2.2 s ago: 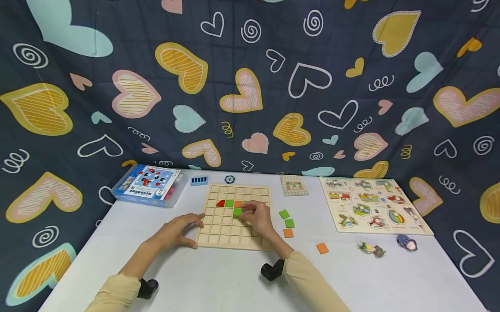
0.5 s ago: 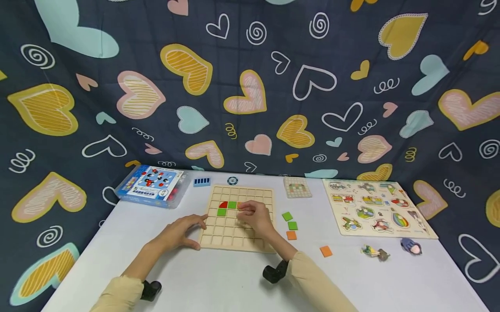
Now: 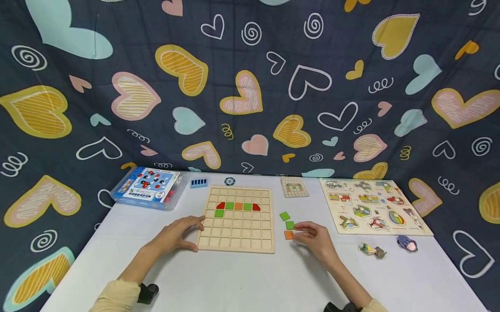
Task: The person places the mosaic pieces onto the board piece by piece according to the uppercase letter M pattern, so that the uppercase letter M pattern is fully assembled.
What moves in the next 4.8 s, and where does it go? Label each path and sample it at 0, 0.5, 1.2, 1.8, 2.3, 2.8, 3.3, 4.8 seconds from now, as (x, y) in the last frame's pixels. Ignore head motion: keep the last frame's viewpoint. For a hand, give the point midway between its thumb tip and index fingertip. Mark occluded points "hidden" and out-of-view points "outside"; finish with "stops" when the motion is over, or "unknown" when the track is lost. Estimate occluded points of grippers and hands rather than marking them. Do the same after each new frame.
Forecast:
orange square tile: (323, 250) (323, 250) (312, 246) (290, 236) (261, 228) (234, 223) (223, 222) (218, 222)
right hand: (291, 231) (325, 247) (312, 247) (289, 239) (261, 229) (233, 223) (221, 222) (274, 210)

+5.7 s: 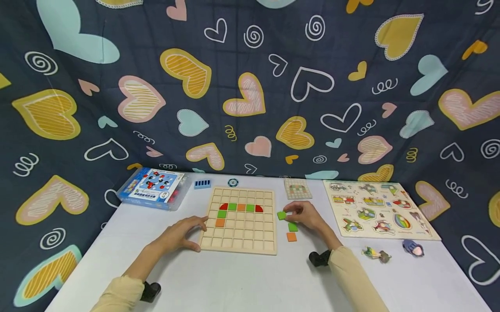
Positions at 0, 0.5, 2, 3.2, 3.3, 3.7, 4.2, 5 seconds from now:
green square tile: (282, 215) (279, 213) (246, 215) (240, 215) stops
green square tile: (293, 227) (293, 227) (293, 227) (293, 227) (293, 227) (294, 227) (292, 221) (272, 216)
right hand: (282, 215) (279, 213) (245, 214) (290, 219) (292, 222) (293, 226) (293, 220) (272, 214)

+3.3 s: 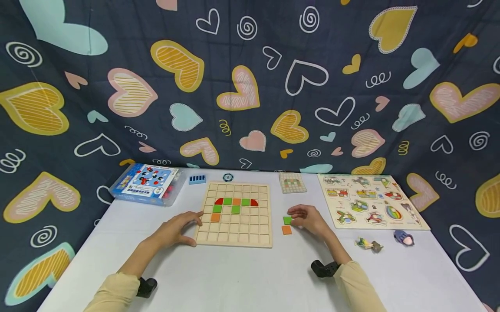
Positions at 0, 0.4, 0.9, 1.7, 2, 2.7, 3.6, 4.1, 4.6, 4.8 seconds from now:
green square tile: (287, 220) (288, 220) (287, 215) (267, 211) (260, 211) (254, 211) stops
right hand: (287, 216) (288, 220) (288, 214) (267, 209) (260, 210) (257, 208) (287, 231) (285, 232) (287, 228) (288, 225)

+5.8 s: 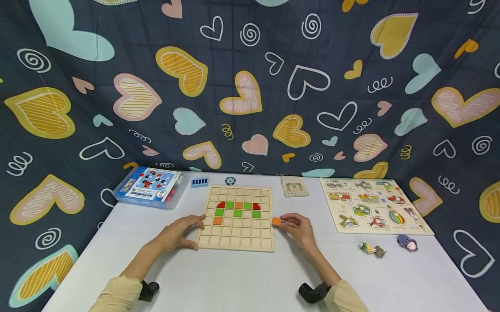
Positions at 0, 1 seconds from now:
orange square tile: (277, 222) (256, 223)
right hand: (277, 222) (257, 221)

